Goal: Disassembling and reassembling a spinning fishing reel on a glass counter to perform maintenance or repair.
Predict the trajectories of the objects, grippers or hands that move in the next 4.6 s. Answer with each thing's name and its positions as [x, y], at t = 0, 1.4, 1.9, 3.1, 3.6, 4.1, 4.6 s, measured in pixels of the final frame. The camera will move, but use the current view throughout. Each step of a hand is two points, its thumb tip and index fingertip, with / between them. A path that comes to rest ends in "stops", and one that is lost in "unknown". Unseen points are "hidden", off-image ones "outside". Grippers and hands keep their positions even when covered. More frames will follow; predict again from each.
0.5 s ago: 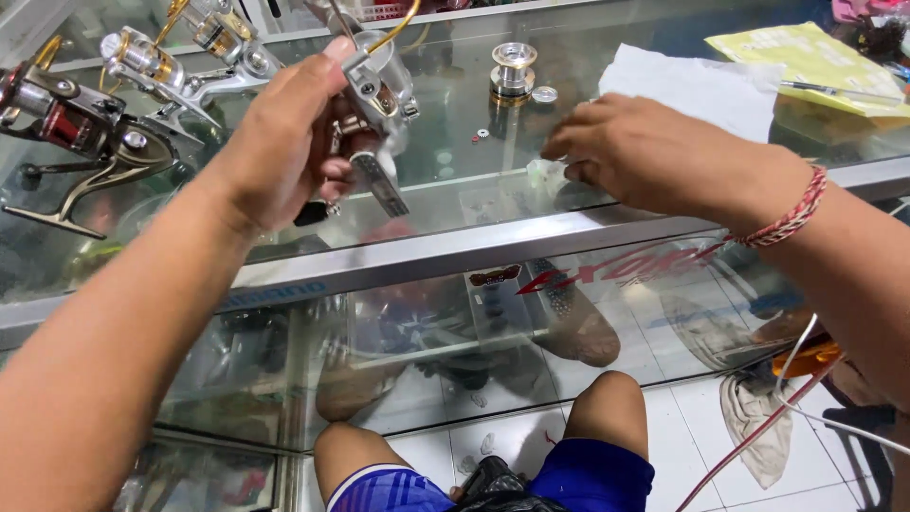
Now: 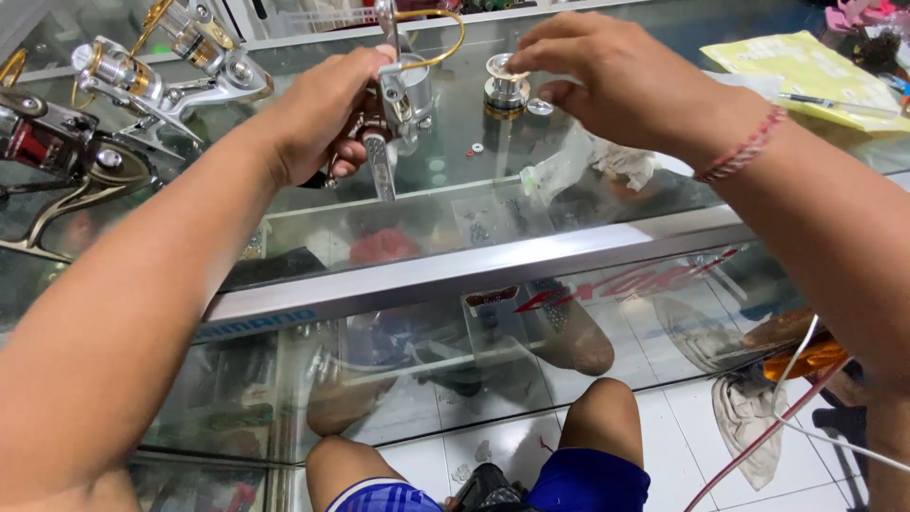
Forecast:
silver spinning reel with gold bail: [395, 102] [424, 128] [432, 127] [426, 120] [429, 124] stops
small round silver screw cap: [539, 107] hidden [458, 146] [455, 133] [454, 139] stops
left hand: [389, 62]/[374, 95] [409, 92]/[412, 127] [417, 90]/[423, 128] [408, 83]/[421, 124] stops
right hand: [545, 92]/[512, 69] [468, 143]/[472, 137] [457, 148]/[477, 154] [478, 128]/[471, 80] [503, 139]/[464, 72] [509, 139]/[467, 58] [503, 136]/[461, 55]

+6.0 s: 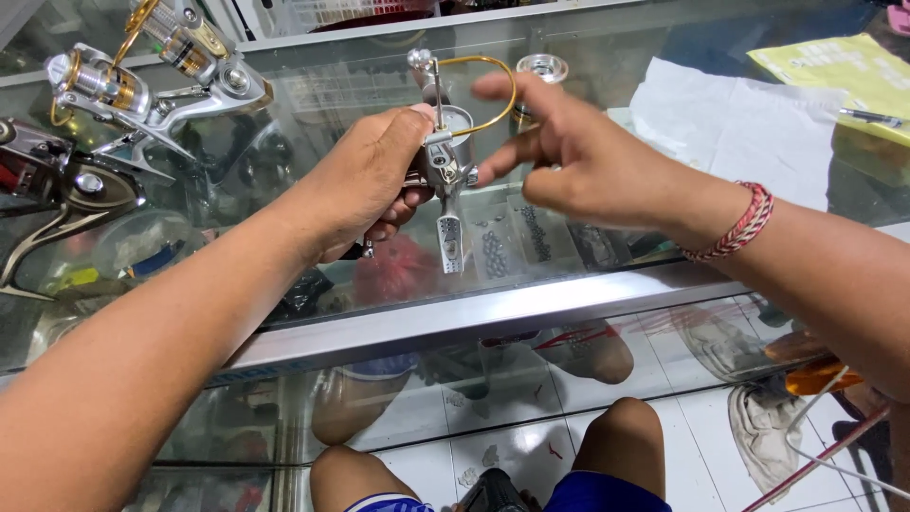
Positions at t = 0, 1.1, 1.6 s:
right hand: [529, 182]/[475, 87] [532, 184]/[475, 76] [536, 175]/[487, 57]

